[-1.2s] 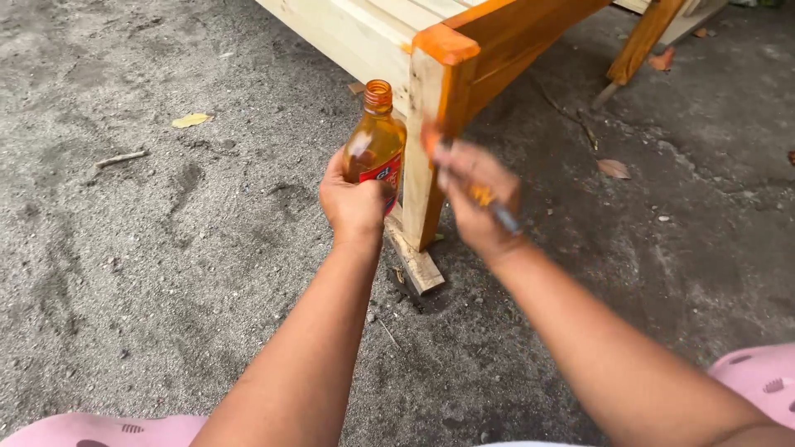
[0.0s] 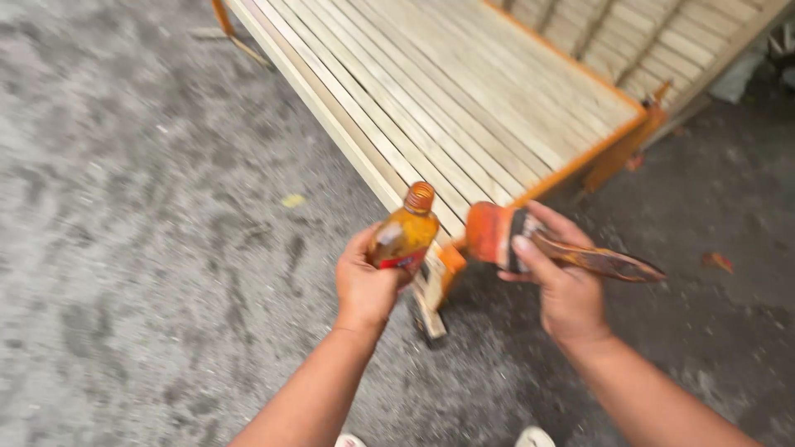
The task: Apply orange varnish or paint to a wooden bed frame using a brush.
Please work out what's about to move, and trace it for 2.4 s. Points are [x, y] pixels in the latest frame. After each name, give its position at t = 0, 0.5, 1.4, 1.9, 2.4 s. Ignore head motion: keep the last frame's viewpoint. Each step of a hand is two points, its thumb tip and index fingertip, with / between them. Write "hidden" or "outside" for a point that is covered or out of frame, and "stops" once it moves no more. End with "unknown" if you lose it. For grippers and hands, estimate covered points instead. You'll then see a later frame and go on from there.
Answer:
amber varnish bottle with red label: [404, 236] [398, 168] [378, 93] [357, 115] [364, 142]
orange-stained paintbrush: [547, 248] [569, 181] [452, 77] [404, 140] [405, 209]
left hand: [414, 266]/[391, 225] [410, 205]/[394, 159] [359, 119]/[370, 86] [349, 121]/[367, 106] [356, 147]/[375, 142]
right hand: [520, 243]/[530, 206] [566, 163]/[557, 152] [423, 68]/[447, 43] [387, 124]/[415, 120] [395, 190]/[419, 194]

